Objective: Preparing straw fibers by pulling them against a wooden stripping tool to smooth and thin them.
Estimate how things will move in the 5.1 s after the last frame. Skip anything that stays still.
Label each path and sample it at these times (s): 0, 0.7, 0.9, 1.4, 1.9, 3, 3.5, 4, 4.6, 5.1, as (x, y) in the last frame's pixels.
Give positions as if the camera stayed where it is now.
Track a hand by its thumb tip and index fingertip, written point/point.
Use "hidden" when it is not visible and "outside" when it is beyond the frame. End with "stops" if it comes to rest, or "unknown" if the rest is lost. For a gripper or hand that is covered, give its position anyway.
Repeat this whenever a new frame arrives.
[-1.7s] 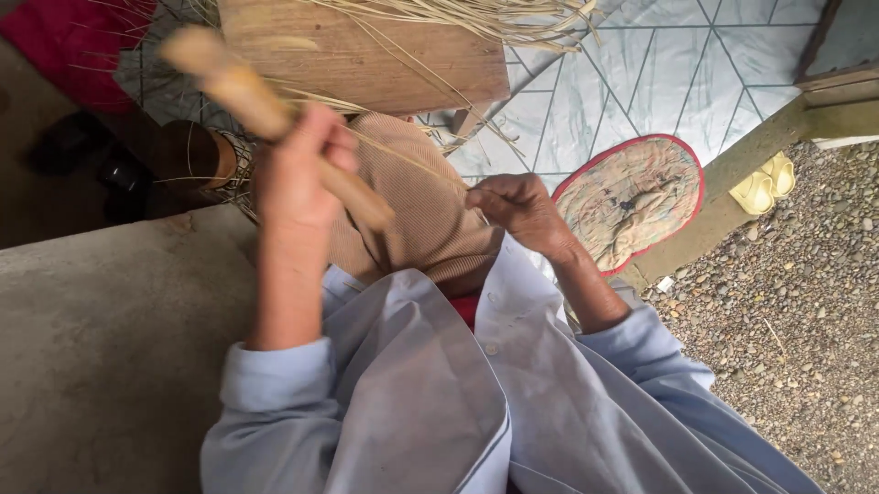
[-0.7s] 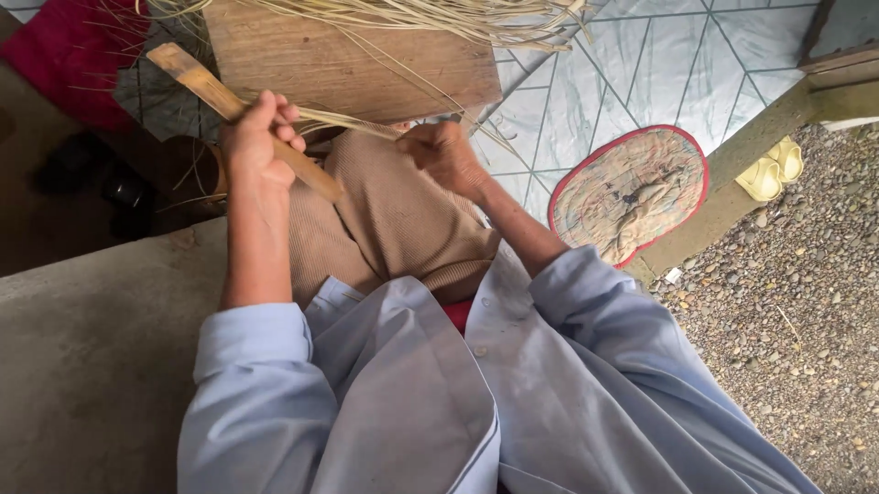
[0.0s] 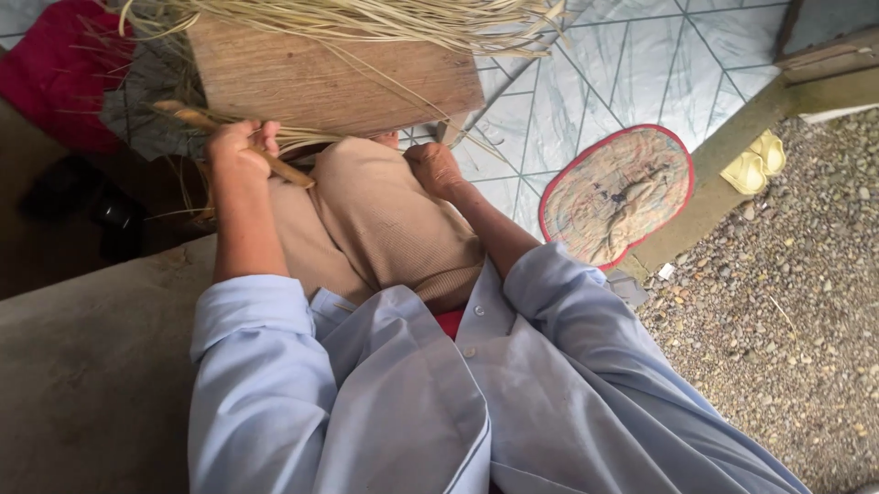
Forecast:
flat wooden stripping tool: (233, 143) (217, 147) (236, 192) (352, 215) (361, 180) (324, 175) (193, 81) (123, 47) (271, 218) outside
small bunch of straw fibers: (382, 78) (383, 78) (382, 72) (402, 136) (366, 137) (362, 166) (296, 108) (258, 104) (170, 169) (158, 221)
left hand: (256, 120)/(255, 121) (240, 122)/(246, 131) (261, 169)/(272, 168) (383, 204)/(385, 199) (399, 167)/(395, 175) (349, 147)/(340, 148) (193, 33)/(186, 19) (107, 8)/outside (301, 198)/(309, 182) outside
right hand: (407, 160)/(400, 161) (471, 134)/(466, 132) (477, 129)/(476, 131) (442, 156)/(436, 158) (412, 189)/(408, 189) (438, 194)/(436, 197) (503, 199)/(507, 211) (566, 237)/(564, 243) (420, 233)/(413, 228) (561, 195)/(559, 192)

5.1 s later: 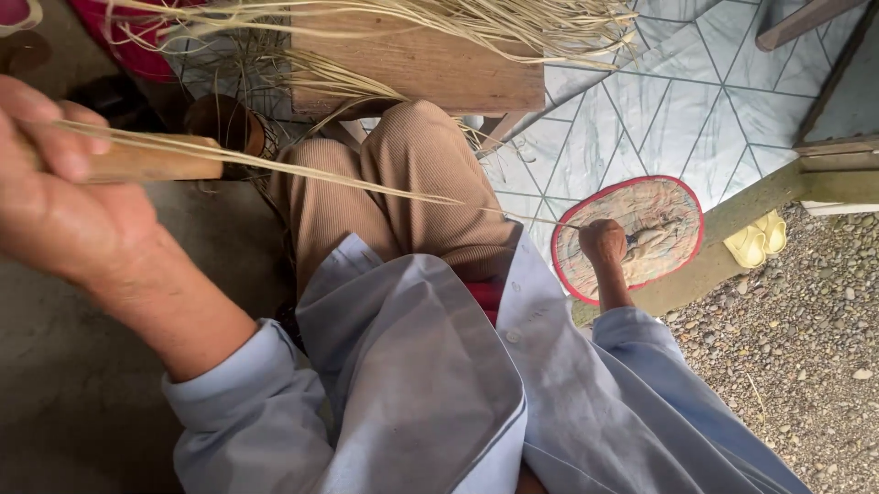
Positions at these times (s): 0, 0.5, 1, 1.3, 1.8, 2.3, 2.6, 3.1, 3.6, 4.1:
flat wooden stripping tool: (82, 155) (316, 157) (476, 158) (456, 140) (319, 63) (460, 210) (382, 121) (475, 167) (395, 91) (471, 188)
small bunch of straw fibers: (233, 156) (253, 126) (344, 139) (339, 137) (356, 130) (368, 164) (361, 133) (367, 147) (404, 149) (361, 134)
left hand: outside/(4, 94) outside/(8, 92) (489, 166)/(470, 175) (466, 128)/(451, 158) (337, 53)/(327, 83) (507, 214)/(502, 205) (402, 99)/(384, 106) (490, 162)/(475, 176) (400, 78)/(393, 38) (490, 205)/(470, 189)
right hand: (585, 231)/(583, 228) (533, 198)/(528, 200) (473, 186)/(489, 201) (460, 185)/(472, 203) (528, 261)/(524, 274) (498, 209)/(501, 217) (483, 238)/(476, 252) (497, 225)/(497, 239) (522, 279)/(518, 291) (507, 210)/(502, 212)

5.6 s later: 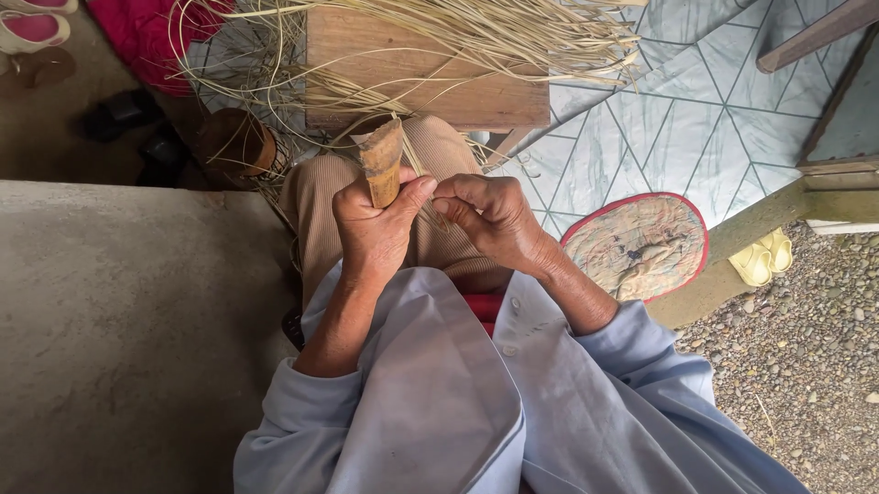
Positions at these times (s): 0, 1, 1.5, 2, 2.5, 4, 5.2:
flat wooden stripping tool: (386, 185) (364, 179) (371, 183) (312, 128) (422, 166) (456, 184) (375, 94)
small bunch of straw fibers: (407, 148) (389, 140) (396, 139) (372, 147) (356, 150) (379, 198) (421, 174)
left hand: (433, 180)/(419, 176) (426, 172)/(413, 169) (432, 167)/(417, 166) (351, 128)/(344, 116) (445, 157)/(431, 150) (479, 172)/(469, 179) (391, 58)/(387, 71)
right hand: (435, 202)/(426, 203) (440, 189)/(432, 193) (429, 190)/(424, 197) (457, 207)/(456, 214) (473, 197)/(482, 211) (499, 216)/(498, 228) (524, 246)/(517, 262)

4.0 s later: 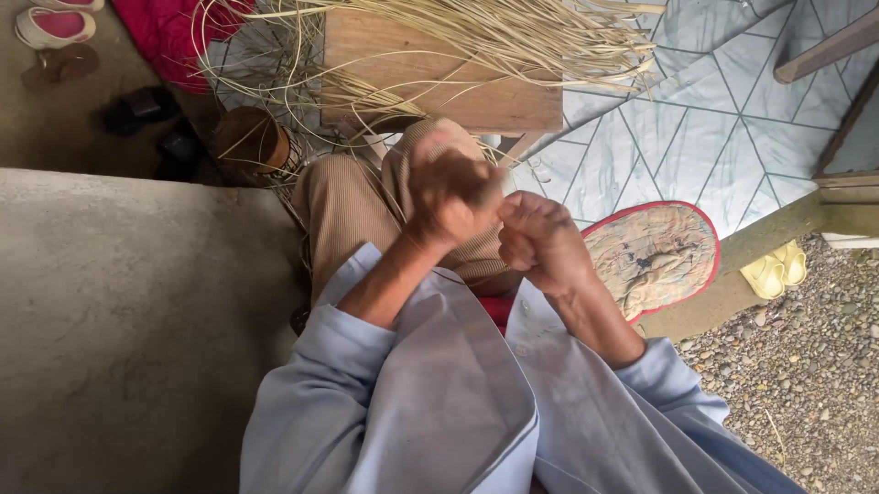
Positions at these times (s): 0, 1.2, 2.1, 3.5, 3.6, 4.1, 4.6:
flat wooden stripping tool: (467, 181) (391, 91) (340, 63) (314, 110) (248, 82) (183, 73) (528, 184)
small bunch of straw fibers: (391, 192) (433, 170) (425, 148) (422, 130) (360, 103) (365, 138) (403, 183)
left hand: (490, 170)/(480, 177) (407, 56)/(403, 69) (346, 40)/(364, 66) (350, 134)/(337, 120) (299, 76)/(272, 42) (217, 52)/(216, 59) (553, 197)/(542, 186)
right hand: (509, 214)/(507, 226) (533, 244)/(525, 259) (521, 233)/(516, 244) (608, 187)/(599, 197) (569, 211)/(569, 217) (565, 194)/(564, 209) (532, 208)/(540, 224)

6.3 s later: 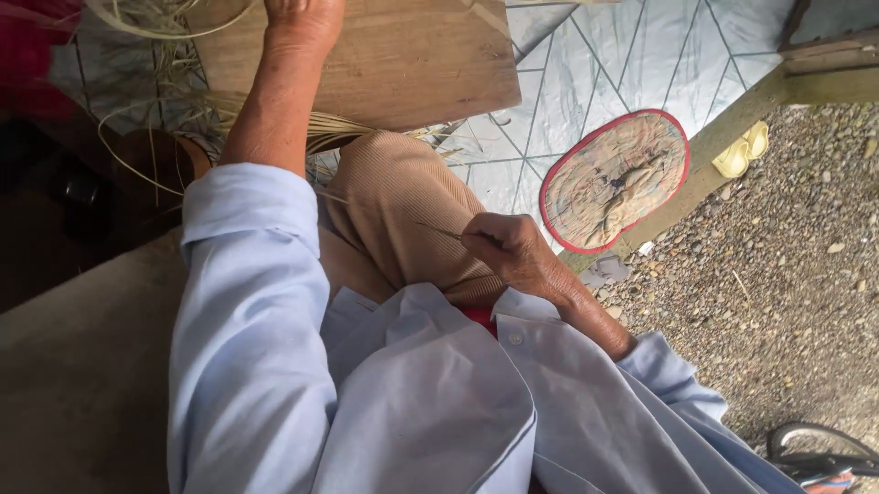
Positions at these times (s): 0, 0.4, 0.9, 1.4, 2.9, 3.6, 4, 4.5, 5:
flat wooden stripping tool: hidden (344, 64) (475, 205) (386, 148) (497, 204) (332, 137) (460, 197) (426, 167) (282, 150)
small bunch of straw fibers: (336, 199) (347, 196) (355, 207) (420, 213) (407, 223) (442, 189) (432, 227) (437, 224) (365, 244)
left hand: (321, 5)/outside (382, 70)/(360, 71) (498, 210)/(471, 220) (405, 131)/(399, 163) (516, 204)/(488, 221) (350, 128)/(349, 168) (482, 201)/(456, 217) (445, 179)/(427, 187) (308, 144)/(289, 157)
right hand: (466, 239)/(465, 244) (457, 219)/(456, 227) (478, 221)/(486, 233) (563, 323)/(558, 320) (518, 259)/(524, 279) (763, 241)/(762, 230) (477, 247)/(473, 241) (495, 261)/(495, 275) (550, 288)/(557, 304)

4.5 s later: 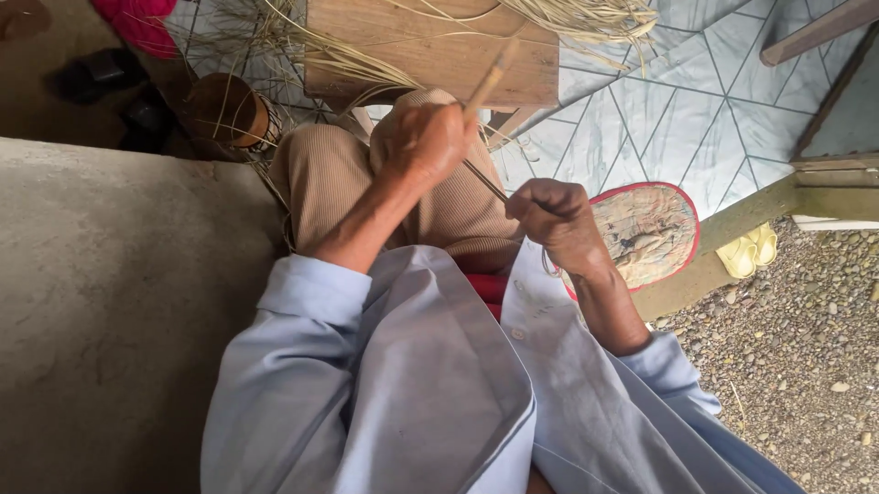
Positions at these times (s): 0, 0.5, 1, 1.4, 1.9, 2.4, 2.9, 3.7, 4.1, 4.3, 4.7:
flat wooden stripping tool: (467, 117) (354, 59) (454, 159) (283, 52) (512, 185) (336, 61) (474, 184) (519, 188) (431, 98) (405, 87) (496, 152)
small bunch of straw fibers: (464, 163) (400, 150) (405, 150) (382, 137) (424, 150) (378, 129) (398, 154) (439, 150) (439, 149) (428, 146) (415, 142)
left hand: (481, 127)/(462, 140) (378, 56)/(356, 72) (472, 137)/(456, 156) (299, 23)/(302, 60) (538, 186)/(509, 198) (362, 50)/(350, 76) (500, 176)/(489, 176) (542, 189)/(504, 209) (446, 92)/(444, 47) (417, 81)/(405, 112) (515, 153)/(483, 174)
right hand: (509, 202)/(506, 214) (555, 231)/(558, 248) (501, 197)/(509, 212) (520, 251)/(532, 274) (498, 212)/(505, 223) (539, 244)/(542, 263) (501, 202)/(501, 214) (513, 214)/(540, 237) (546, 244)/(560, 263) (587, 233)/(579, 225) (483, 195)/(485, 200)

